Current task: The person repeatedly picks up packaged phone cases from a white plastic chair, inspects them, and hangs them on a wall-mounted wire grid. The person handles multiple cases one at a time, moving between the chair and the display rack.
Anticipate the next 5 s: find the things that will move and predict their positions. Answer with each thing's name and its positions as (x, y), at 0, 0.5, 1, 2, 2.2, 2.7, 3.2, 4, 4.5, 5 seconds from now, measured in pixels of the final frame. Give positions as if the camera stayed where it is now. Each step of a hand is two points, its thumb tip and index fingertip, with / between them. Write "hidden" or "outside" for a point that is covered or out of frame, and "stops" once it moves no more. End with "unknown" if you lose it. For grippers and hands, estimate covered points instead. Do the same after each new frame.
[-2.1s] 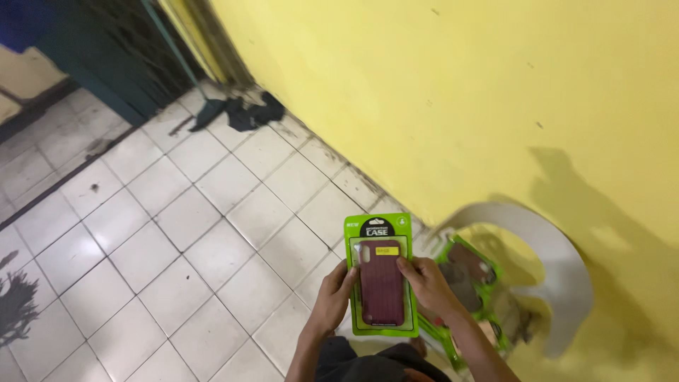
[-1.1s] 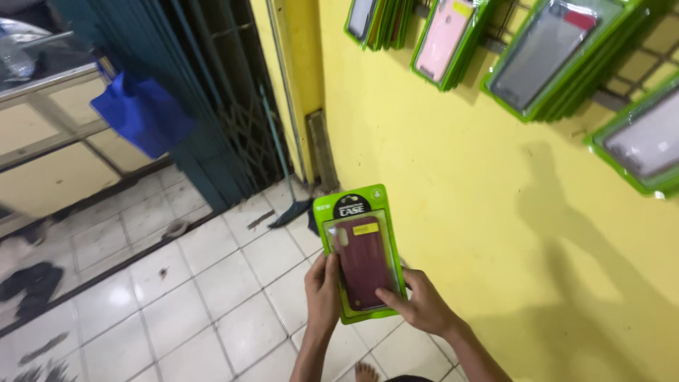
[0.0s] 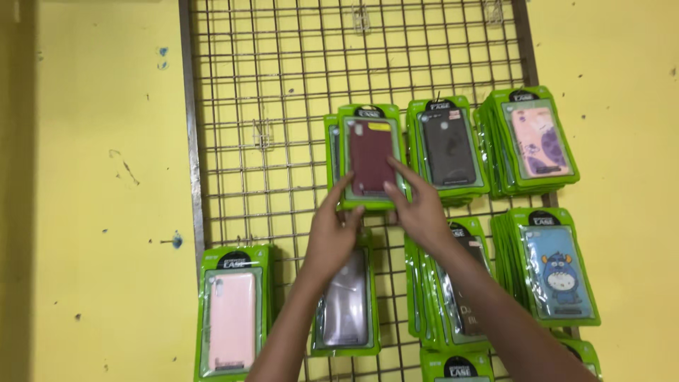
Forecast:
maroon phone case in green package with yellow sticker: (372, 156) (364, 136) (375, 136) hidden hidden hidden hidden hidden hidden hidden
left hand: (364, 212)/(353, 173) (359, 173)/(347, 149) (379, 211)/(354, 171) outside outside outside outside outside outside outside
right hand: (385, 188)/(389, 158) (384, 143)/(377, 135) (413, 192)/(411, 170) unknown

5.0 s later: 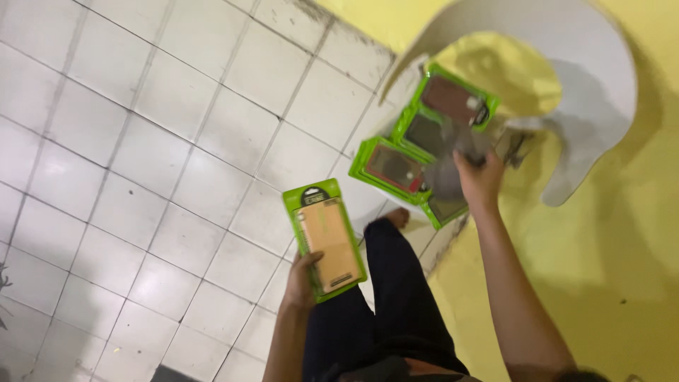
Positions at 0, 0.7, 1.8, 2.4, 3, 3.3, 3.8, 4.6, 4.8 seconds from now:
pink ribbed phone case in green package: (325, 240) (234, 211) (199, 238) (179, 231) (344, 227) (380, 221) (403, 217) (255, 179) (152, 151)
gray-brown wiping cloth: (458, 161) (204, 255) (32, 307) outside (377, 243) (457, 169) (448, 144) (519, 274) hidden
left hand: (320, 254)/(319, 232) (173, 231)/(231, 200) (82, 239)/(125, 152) (37, 244)/(137, 176) (309, 205)/(357, 202) (361, 194)/(393, 196) (389, 191)/(412, 198) (230, 225)/(207, 193) (102, 203)/(84, 168)
right hand: (455, 153)/(467, 144) (201, 319)/(157, 268) (101, 334)/(90, 216) (27, 355)/outside (388, 264)/(386, 248) (452, 173)/(454, 168) (439, 172)/(448, 162) (235, 129)/(248, 144) (104, 66)/(133, 97)

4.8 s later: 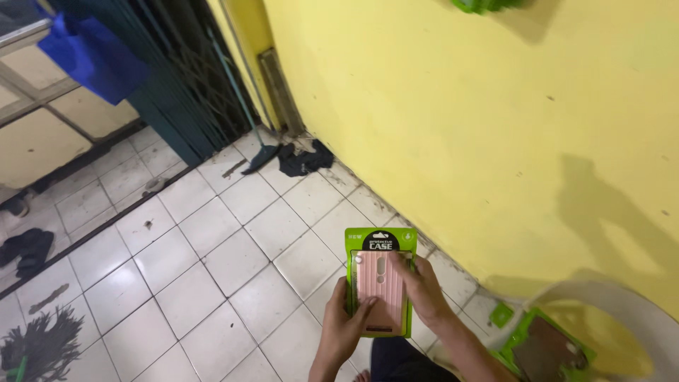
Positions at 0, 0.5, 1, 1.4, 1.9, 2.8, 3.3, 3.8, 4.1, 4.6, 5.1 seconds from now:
pink ribbed phone case in green package: (380, 283) (350, 210) (347, 63) outside outside outside outside hidden hidden hidden hidden
left hand: (375, 297)/(365, 283) (346, 221)/(338, 209) (343, 77)/(338, 67) outside outside outside outside outside (324, 71)/(339, 73) (358, 227)/(364, 241) (525, 366)/(529, 381)
right hand: (398, 253)/(385, 262) (387, 171)/(359, 174) (370, 97)/(367, 91) outside outside outside outside outside (343, 107)/(352, 100) (349, 289)/(360, 287) outside

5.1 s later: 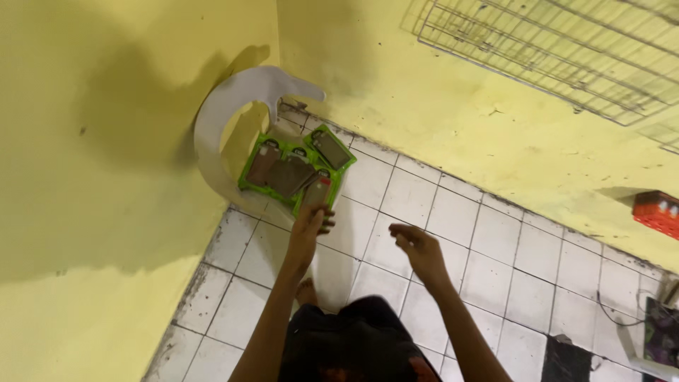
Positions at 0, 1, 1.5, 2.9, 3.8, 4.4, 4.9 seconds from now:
smoky gray phone case in green package: (331, 150) (328, 131) (331, 122) (357, 184) (331, 223) (362, 173) (360, 189)
gray-brown wiping cloth: (289, 176) (289, 176) (289, 176) (364, 160) (379, 152) (360, 147) (374, 178)
left hand: (318, 217)/(326, 211) (336, 125)/(323, 132) (340, 114)/(322, 126) (375, 182)/(360, 176) (359, 230)/(332, 239) (375, 178)/(355, 165) (371, 212)/(339, 196)
right hand: (396, 240)/(390, 231) (336, 133)/(337, 119) (341, 122)/(340, 114) (395, 161)/(376, 156) (368, 137)/(357, 149) (362, 157)/(331, 143) (377, 198)/(350, 210)

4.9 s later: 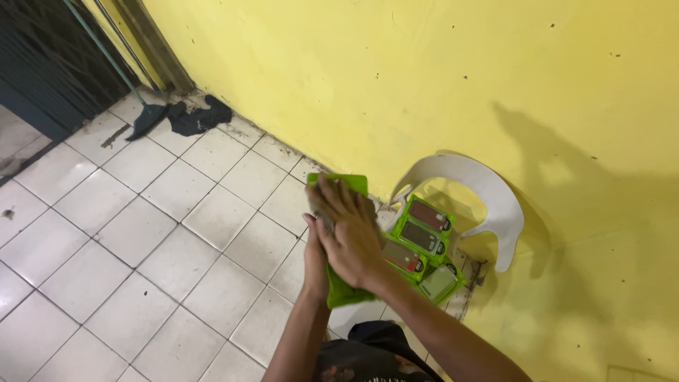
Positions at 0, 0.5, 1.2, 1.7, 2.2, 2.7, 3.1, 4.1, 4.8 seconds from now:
smoky gray phone case in green package: (343, 242) (353, 221) (392, 259) (395, 263) (406, 238) (379, 193) (350, 112) hidden hidden
gray-brown wiping cloth: (342, 207) (352, 287) (418, 255) (406, 252) (467, 263) stops
left hand: (308, 217)/(334, 199) (323, 201)/(359, 194) (373, 245)/(394, 246) (384, 251)/(398, 252) (391, 228)/(366, 219) (349, 195)/(350, 199) (316, 122)/(319, 128) unknown
right hand: (321, 217)/(313, 186) (350, 298)/(341, 264) (429, 241)/(433, 231) (409, 242)/(419, 226) (419, 233)/(417, 242) (399, 194)/(393, 207) (370, 134)/(362, 131) unknown

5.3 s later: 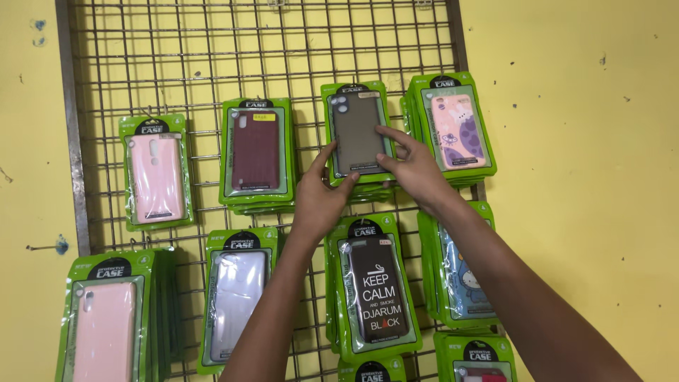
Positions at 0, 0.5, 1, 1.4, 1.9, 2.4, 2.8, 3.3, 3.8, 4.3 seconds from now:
smoky gray phone case in green package: (359, 133) (342, 161) hidden hidden hidden hidden hidden hidden hidden hidden
left hand: (358, 178)/(332, 142) (344, 262)/(317, 216) outside outside outside outside outside outside outside outside
right hand: (377, 157)/(375, 127) (395, 240)/(387, 199) outside outside outside outside outside outside outside outside

